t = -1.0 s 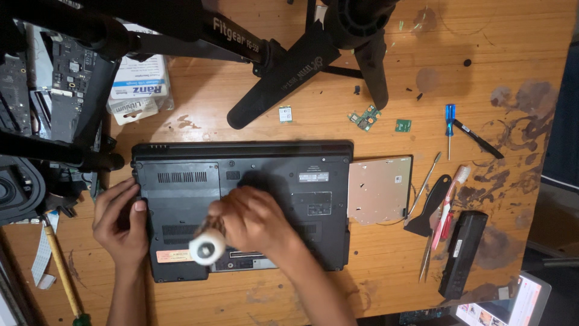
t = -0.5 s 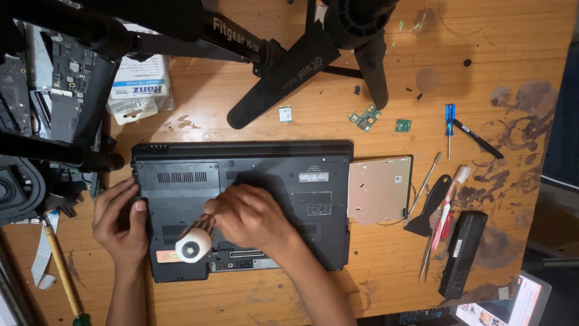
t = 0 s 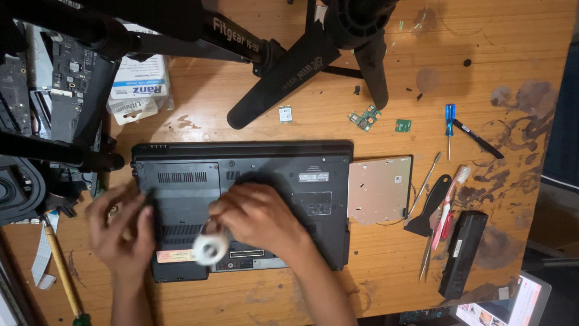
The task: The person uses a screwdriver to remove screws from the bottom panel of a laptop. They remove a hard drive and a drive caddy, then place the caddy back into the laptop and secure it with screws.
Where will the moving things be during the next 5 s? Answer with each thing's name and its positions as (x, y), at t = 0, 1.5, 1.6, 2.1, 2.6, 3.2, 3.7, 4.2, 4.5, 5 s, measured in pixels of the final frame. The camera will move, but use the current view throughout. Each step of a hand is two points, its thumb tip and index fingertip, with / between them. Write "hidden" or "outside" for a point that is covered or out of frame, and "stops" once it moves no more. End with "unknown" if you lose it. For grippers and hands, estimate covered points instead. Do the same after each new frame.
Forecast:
screwdriver with white-capped patterned handle: (214, 231) (173, 264) (175, 263) (185, 260) (192, 262) (194, 268) (207, 261) (200, 268) (232, 238) (231, 221)
left hand: (148, 207)/(144, 199) (201, 226)/(199, 219) (206, 231)/(203, 225) (213, 227)/(210, 219) (211, 232)/(209, 218) (219, 236)/(215, 222) (99, 199)/(106, 195) (186, 194)/(182, 172) (197, 195)/(189, 165) (197, 196)/(190, 166)
right hand: (204, 215)/(217, 211) (188, 245)/(200, 237) (188, 250)/(199, 236) (191, 245)/(198, 231) (195, 249)/(199, 241) (199, 257)/(193, 254) (211, 249)/(198, 244) (208, 255)/(195, 258) (215, 243)/(221, 228) (208, 213)/(225, 201)

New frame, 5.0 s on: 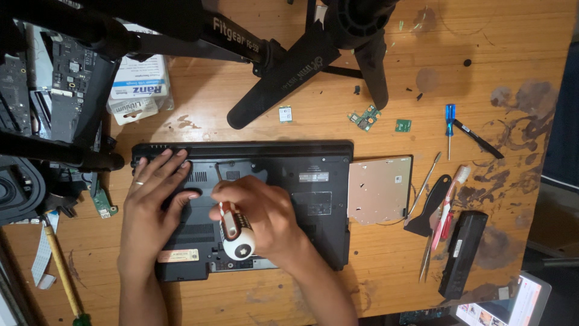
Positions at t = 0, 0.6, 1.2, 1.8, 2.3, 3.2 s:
screwdriver with white-capped patterned handle: (231, 218) (226, 226) (202, 254) (149, 209) (175, 186) (176, 202)
left hand: (196, 194)/(190, 165) (195, 194)/(189, 165) (197, 194)/(189, 164) (193, 194)/(187, 166) (202, 194)/(196, 179) (207, 193)/(204, 180)
right hand: (208, 210)/(225, 199) (205, 219)/(219, 202) (197, 236)/(203, 228) (161, 199)/(176, 193) (183, 197)/(182, 170) (173, 213)/(170, 183)

